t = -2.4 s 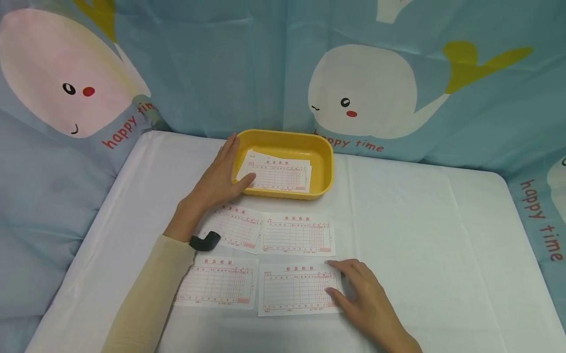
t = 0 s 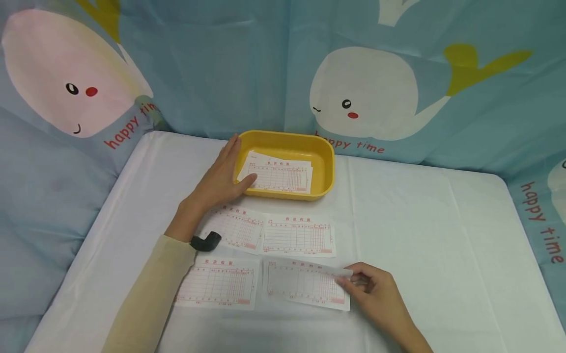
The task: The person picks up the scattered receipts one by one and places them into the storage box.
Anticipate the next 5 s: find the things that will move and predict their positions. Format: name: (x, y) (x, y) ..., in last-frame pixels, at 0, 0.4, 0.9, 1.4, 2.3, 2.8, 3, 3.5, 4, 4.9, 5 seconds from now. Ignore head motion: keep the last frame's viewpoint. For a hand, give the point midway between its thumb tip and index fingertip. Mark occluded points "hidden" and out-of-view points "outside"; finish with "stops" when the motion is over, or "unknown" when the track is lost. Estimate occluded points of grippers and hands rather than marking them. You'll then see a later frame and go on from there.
white receipt with red print: (306, 284) (312, 264) (313, 234) (311, 191) (298, 159) (290, 159) (288, 159) (288, 172) stops
right hand: (334, 284) (342, 267) (343, 236) (341, 195) (321, 155) (310, 151) (308, 150) (304, 138) (307, 146) (321, 197) (321, 200)

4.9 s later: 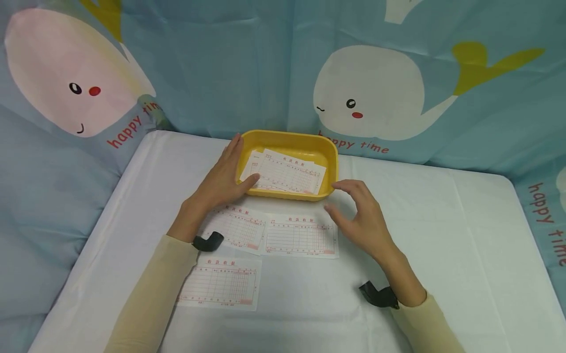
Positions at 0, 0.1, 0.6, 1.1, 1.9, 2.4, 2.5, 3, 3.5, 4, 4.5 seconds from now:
white receipt with red print: (301, 236) (301, 236) (301, 236) (301, 236) (301, 236) (301, 236) (301, 236) (301, 237) (300, 236) (306, 237) (314, 210)
right hand: (325, 198) (324, 200) (322, 215) (319, 225) (322, 228) (320, 231) (320, 233) (319, 236) (324, 237) (332, 237) (347, 212)

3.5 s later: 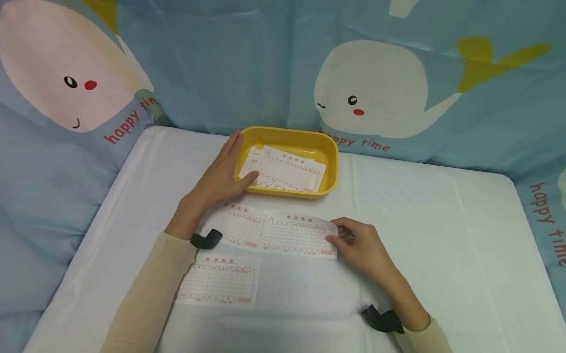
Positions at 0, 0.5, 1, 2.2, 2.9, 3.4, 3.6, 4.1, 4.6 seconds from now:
white receipt with red print: (299, 234) (305, 235) (314, 208) (286, 167) (279, 171) stops
right hand: (323, 236) (331, 235) (347, 210) (309, 156) (292, 154) (287, 157) (280, 166) (266, 199) (248, 241)

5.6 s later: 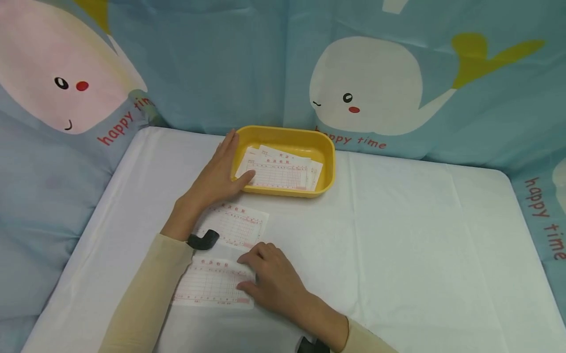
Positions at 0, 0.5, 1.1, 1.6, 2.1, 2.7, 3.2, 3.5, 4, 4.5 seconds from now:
white receipt with red print: (214, 282) (213, 291) (227, 288) (251, 270) (271, 231) (305, 168) (298, 160) (292, 158) (286, 163) (285, 170)
right hand: (231, 278) (227, 281) (243, 267) (267, 247) (296, 217) (334, 160) (319, 146) (311, 144) (304, 132) (295, 143)

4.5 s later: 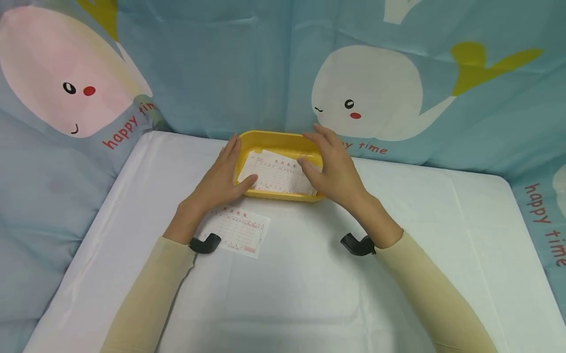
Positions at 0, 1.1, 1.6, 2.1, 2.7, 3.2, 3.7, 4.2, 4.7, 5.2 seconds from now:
white receipt with red print: (235, 230) (235, 230) (235, 230) (231, 229) (231, 228) (231, 232) (235, 232) (243, 229) (255, 229) (286, 191)
right hand: (297, 148) (250, 221) (248, 230) (246, 228) (245, 228) (247, 230) (254, 230) (265, 225) (279, 220) (318, 185)

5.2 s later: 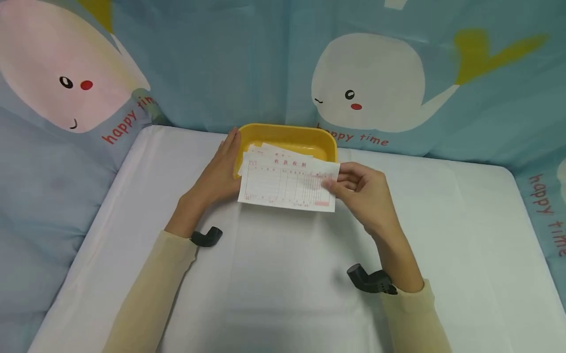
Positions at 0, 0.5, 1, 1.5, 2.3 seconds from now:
white receipt with red print: (288, 184) (298, 149) (292, 150) (289, 153) (283, 160)
right hand: (320, 178) (326, 145) (310, 141) (309, 143) (319, 125)

